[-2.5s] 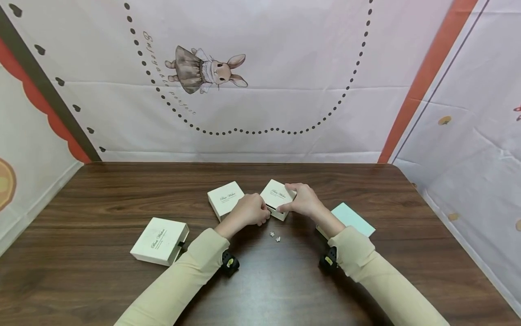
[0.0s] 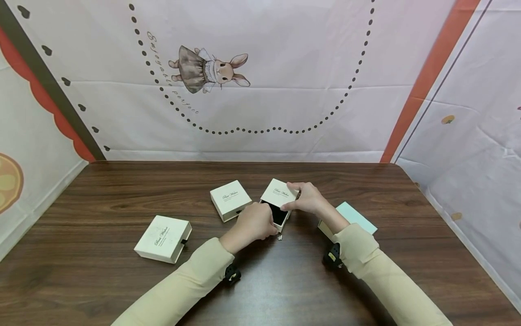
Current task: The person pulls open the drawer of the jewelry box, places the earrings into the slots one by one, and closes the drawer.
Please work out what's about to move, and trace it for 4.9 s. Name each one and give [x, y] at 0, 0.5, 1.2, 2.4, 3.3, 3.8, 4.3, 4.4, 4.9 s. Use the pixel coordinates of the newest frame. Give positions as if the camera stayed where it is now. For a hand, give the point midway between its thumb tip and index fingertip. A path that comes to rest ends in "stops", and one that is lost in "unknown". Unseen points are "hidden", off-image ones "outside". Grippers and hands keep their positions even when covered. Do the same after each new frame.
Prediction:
left hand: [269, 235] [268, 235] [264, 237] [260, 229] [265, 212] [264, 207] stops

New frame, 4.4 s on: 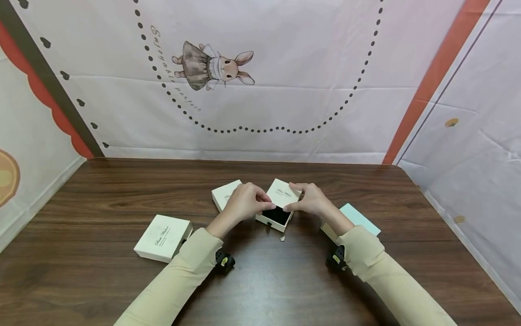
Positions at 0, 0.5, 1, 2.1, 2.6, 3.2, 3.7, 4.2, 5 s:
left hand: [270, 206] [268, 209] [268, 208] [270, 212] [269, 211] [268, 211] [263, 215] [267, 210] [271, 226]

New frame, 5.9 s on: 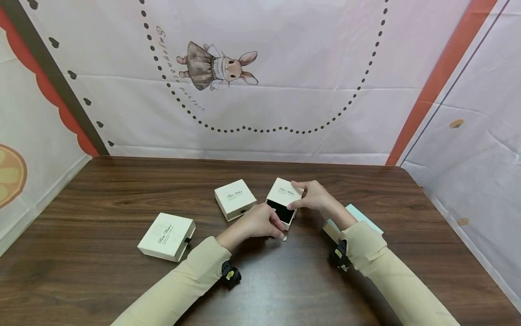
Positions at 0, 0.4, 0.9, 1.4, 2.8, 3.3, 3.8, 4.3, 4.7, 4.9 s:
small silver stud earring: [285, 238] [285, 238] [285, 240] [284, 231] [285, 209] [286, 204] [284, 205] [284, 206] stops
left hand: [281, 236] [282, 240] [279, 240] [279, 229] [283, 210] [283, 204] [282, 207] [283, 206] [283, 209] [283, 211]

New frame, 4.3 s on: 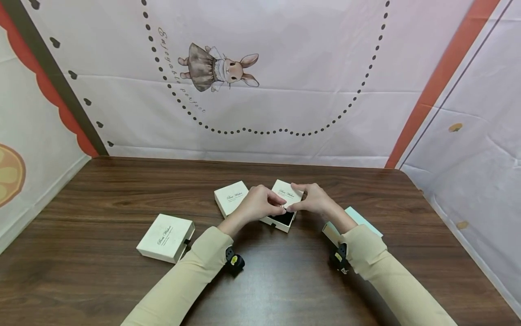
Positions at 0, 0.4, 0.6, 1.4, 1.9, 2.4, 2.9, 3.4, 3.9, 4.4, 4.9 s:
left hand: [283, 208] [283, 211] [283, 213] [282, 218] [282, 219] [281, 218] [280, 217] [266, 213] [258, 213] stops

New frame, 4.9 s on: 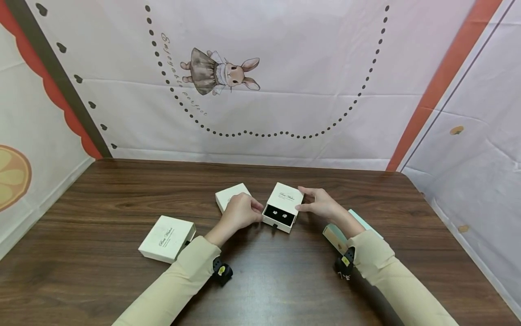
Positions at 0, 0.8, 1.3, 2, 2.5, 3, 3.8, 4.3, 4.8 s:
left hand: [260, 215] [262, 211] [263, 209] [264, 210] [288, 217] [312, 230] [332, 244] [336, 251] [334, 251]

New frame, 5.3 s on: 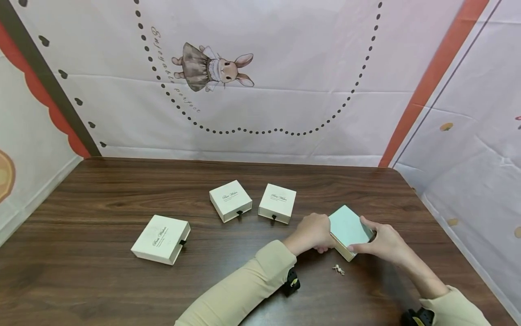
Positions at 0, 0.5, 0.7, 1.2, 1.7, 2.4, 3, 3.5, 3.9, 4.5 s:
mint green drawer jewelry box: [349, 232] [346, 234] [344, 235] stops
small pale gold earring: [336, 267] [336, 267] [336, 267] [336, 267] [336, 267] [336, 267] [335, 279] [334, 289] hidden hidden
left hand: [328, 247] [321, 253] [319, 255] [312, 261] [308, 263] [314, 270] [328, 283] [325, 285] [326, 286] [323, 281]

